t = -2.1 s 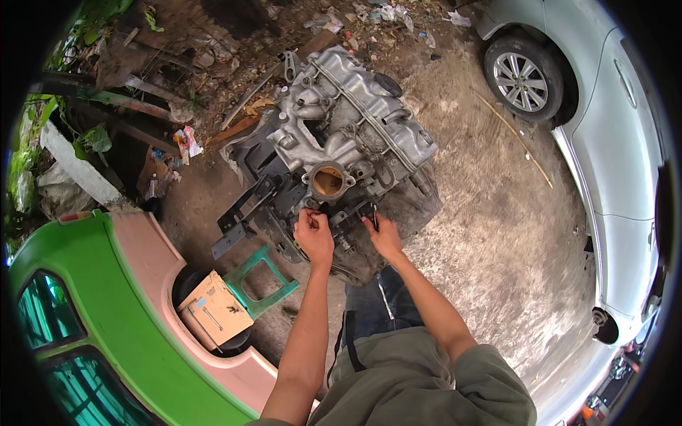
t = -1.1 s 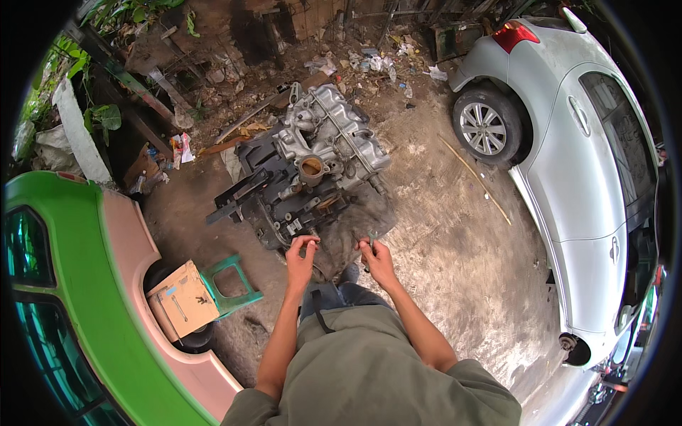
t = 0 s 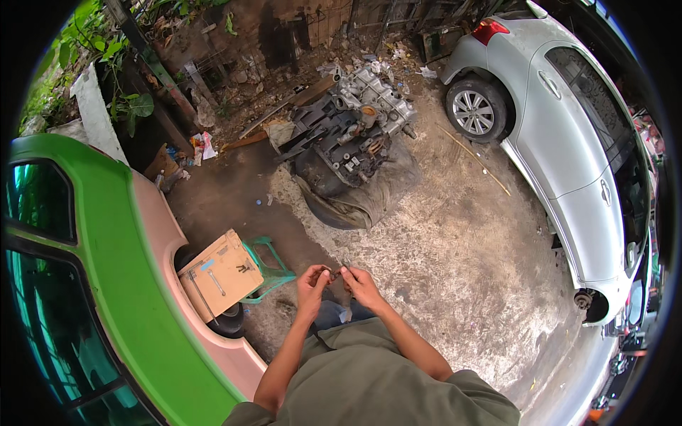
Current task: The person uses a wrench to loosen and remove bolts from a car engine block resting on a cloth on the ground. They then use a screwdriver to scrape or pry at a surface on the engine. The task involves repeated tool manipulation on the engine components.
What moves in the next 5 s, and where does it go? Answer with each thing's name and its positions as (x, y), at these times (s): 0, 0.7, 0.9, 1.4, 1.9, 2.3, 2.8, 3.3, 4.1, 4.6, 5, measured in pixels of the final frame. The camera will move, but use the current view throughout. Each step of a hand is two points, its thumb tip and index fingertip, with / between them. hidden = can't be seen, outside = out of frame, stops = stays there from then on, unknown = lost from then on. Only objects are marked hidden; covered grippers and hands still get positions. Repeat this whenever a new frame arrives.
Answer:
small silver wrench: (345, 275) (356, 312) (335, 299) (282, 269) (277, 270) (272, 264) (284, 258) (368, 276) (408, 239) (412, 193) (396, 184)
small dark bolt: (329, 275) (297, 314) (280, 300) (243, 280) (244, 269) (245, 270) hidden hidden hidden hidden hidden
left hand: (327, 270)/(329, 268) (300, 313)/(300, 312) (280, 299)/(280, 297) (245, 278)/(245, 279) (245, 271)/(243, 269) (244, 272)/(243, 269) (260, 269)/(260, 264) (331, 263)/(332, 259) (368, 232)/(369, 230) (359, 156)/(361, 158) (358, 150)/(361, 154)
right hand: (344, 268)/(341, 280) (353, 301)/(343, 309) (331, 289)/(322, 299) (277, 264)/(274, 273) (272, 263)/(270, 271) (267, 258)/(265, 266) (280, 250)/(274, 259) (370, 267)/(359, 269) (412, 230)/(401, 235) (417, 184)/(407, 190) (401, 175)/(394, 180)

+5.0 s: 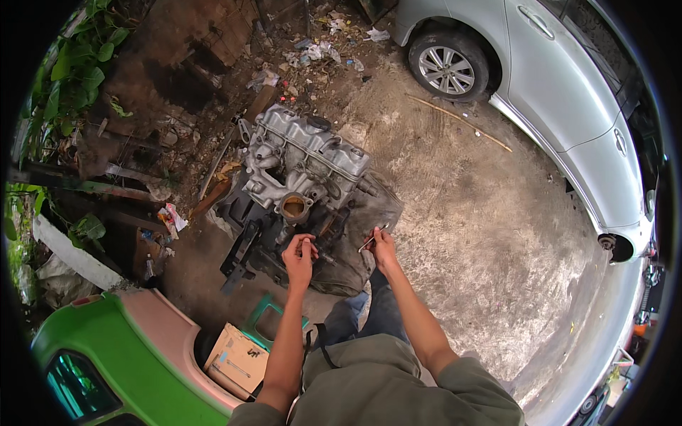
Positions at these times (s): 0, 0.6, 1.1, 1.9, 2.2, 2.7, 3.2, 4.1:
small silver wrench: (373, 239) (362, 230) (365, 229) (362, 234) (361, 228) (362, 228) (346, 254) (364, 231)
right hand: (376, 226)/(369, 234) (367, 219)/(360, 226) (368, 218)/(362, 225) (369, 223)/(362, 230) (365, 218)/(360, 226) (365, 217)/(360, 226) (343, 263)/(343, 254) (369, 218)/(365, 225)

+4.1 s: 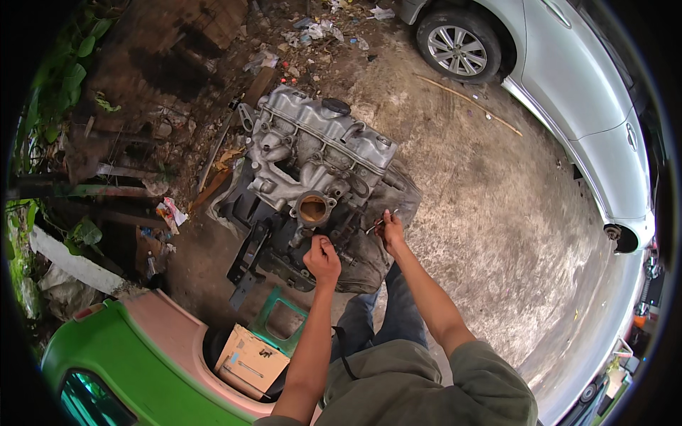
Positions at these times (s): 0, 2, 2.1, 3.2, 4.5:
small silver wrench: (380, 223) (382, 224) (382, 227) (365, 255) (381, 222)
right hand: (386, 208)/(382, 216) (389, 212)/(382, 219) (389, 214)/(382, 220) (375, 269)/(363, 264) (384, 210)/(378, 218)

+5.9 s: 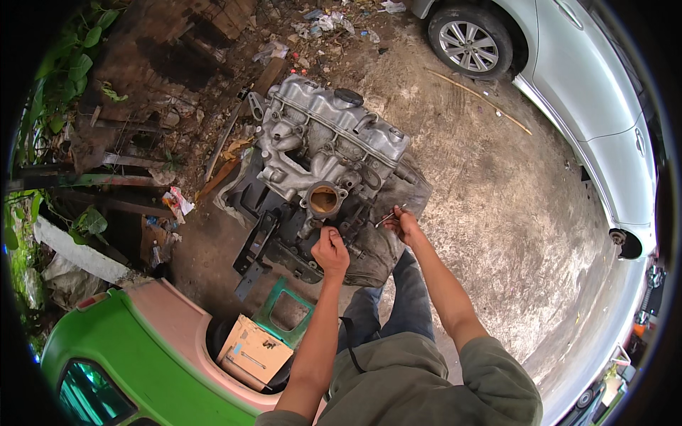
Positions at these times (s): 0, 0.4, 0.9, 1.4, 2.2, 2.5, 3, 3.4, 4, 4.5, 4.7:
small silver wrench: (389, 216) (390, 214) (390, 238) (390, 212) (390, 215) (391, 215) (381, 249) (397, 222) (390, 214) stops
right hand: (396, 205)/(390, 211) (393, 205)/(389, 209) (386, 240)/(386, 237) (401, 202)/(394, 207) (394, 204)/(389, 211) (395, 207)/(390, 212) (383, 254)/(378, 246) (401, 216)/(404, 215) (392, 209)/(399, 202) (390, 211)/(392, 209) (386, 208)/(387, 206)

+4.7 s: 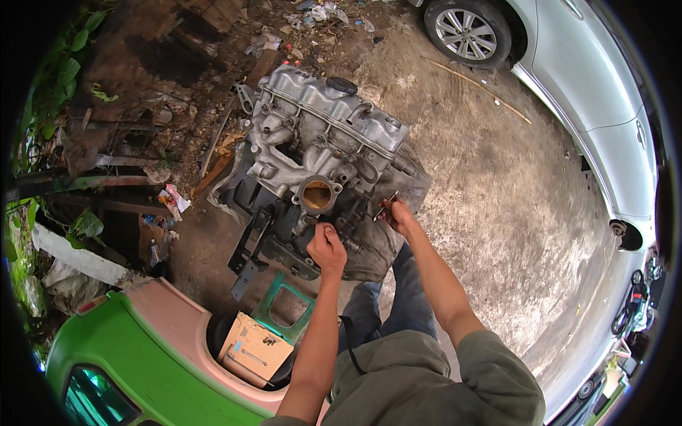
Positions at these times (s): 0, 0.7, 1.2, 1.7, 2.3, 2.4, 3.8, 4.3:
small silver wrench: (385, 207) (382, 244) (391, 215) (388, 210) (374, 233) (374, 233) (390, 212) (386, 213)
right hand: (384, 200)/(385, 198) (382, 247)/(378, 240) (393, 208)/(392, 208) (391, 203)/(389, 205) (382, 247)/(372, 233) (382, 248)/(372, 235) (388, 207)/(391, 208) (383, 210)/(384, 210)

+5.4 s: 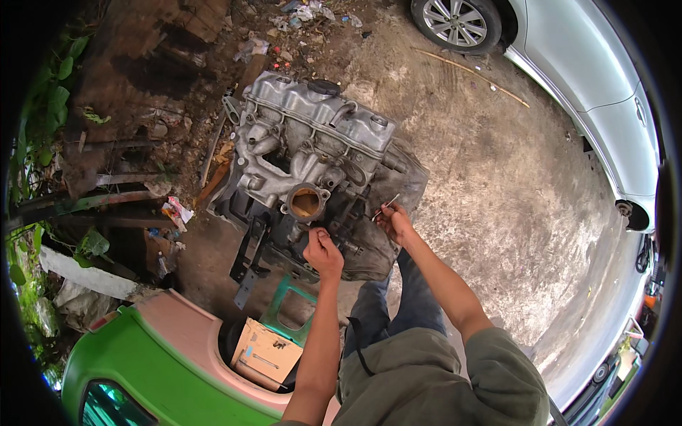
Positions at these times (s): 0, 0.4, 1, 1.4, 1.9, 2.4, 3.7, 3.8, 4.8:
small silver wrench: (386, 207) (385, 209) (386, 206) (385, 208) (384, 203) (384, 210) (387, 207) (387, 207) (374, 237)
right hand: (383, 205)/(383, 205) (381, 207)/(380, 208) (380, 206)/(378, 205) (383, 204)/(381, 206) (382, 201)/(380, 206) (382, 207)/(379, 210) (387, 201)/(387, 202) (385, 201)/(385, 202) (382, 246)/(371, 241)

